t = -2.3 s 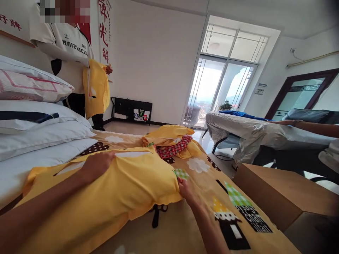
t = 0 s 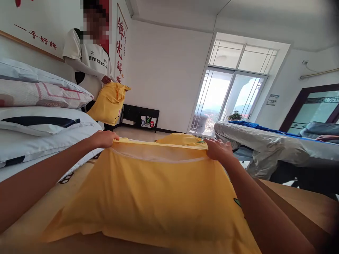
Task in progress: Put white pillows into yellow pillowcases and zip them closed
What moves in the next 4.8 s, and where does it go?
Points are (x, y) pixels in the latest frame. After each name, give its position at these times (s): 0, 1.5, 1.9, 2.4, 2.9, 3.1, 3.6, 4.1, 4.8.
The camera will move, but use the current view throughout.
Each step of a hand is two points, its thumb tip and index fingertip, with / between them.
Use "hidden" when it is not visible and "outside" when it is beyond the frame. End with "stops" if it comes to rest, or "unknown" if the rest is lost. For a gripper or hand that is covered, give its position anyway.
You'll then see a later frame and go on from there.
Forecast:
yellow pillowcase with white pillow inside: (154, 194) (145, 174) (123, 154) (116, 142) (122, 178) (125, 180) (130, 186) (139, 189) (139, 201)
right hand: (209, 152)/(203, 144) (174, 215)/(166, 196) (163, 194)/(179, 171) (123, 189)/(122, 177) (176, 208)/(176, 212) (189, 195)/(188, 192) (173, 193)/(168, 196) (193, 186)/(189, 194) (199, 181)/(195, 172)

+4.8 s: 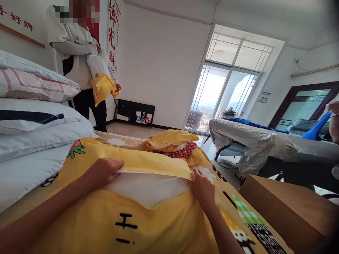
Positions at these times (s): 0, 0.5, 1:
yellow pillowcase with white pillow inside: (130, 205) (123, 201) (126, 211)
left hand: (119, 169)/(118, 173) (80, 145)/(88, 143) (113, 173)/(124, 165)
right hand: (194, 180)/(190, 170) (197, 170)/(190, 158) (188, 192)/(182, 175)

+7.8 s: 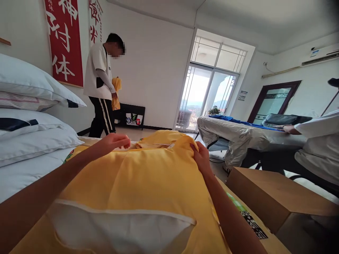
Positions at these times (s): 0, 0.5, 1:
yellow pillowcase with white pillow inside: (130, 203) (124, 201) (116, 203)
left hand: (132, 148)/(129, 156) (138, 150)/(130, 158) (129, 157)/(120, 160)
right hand: (189, 145)/(188, 147) (197, 144)/(196, 149) (200, 144)/(201, 151)

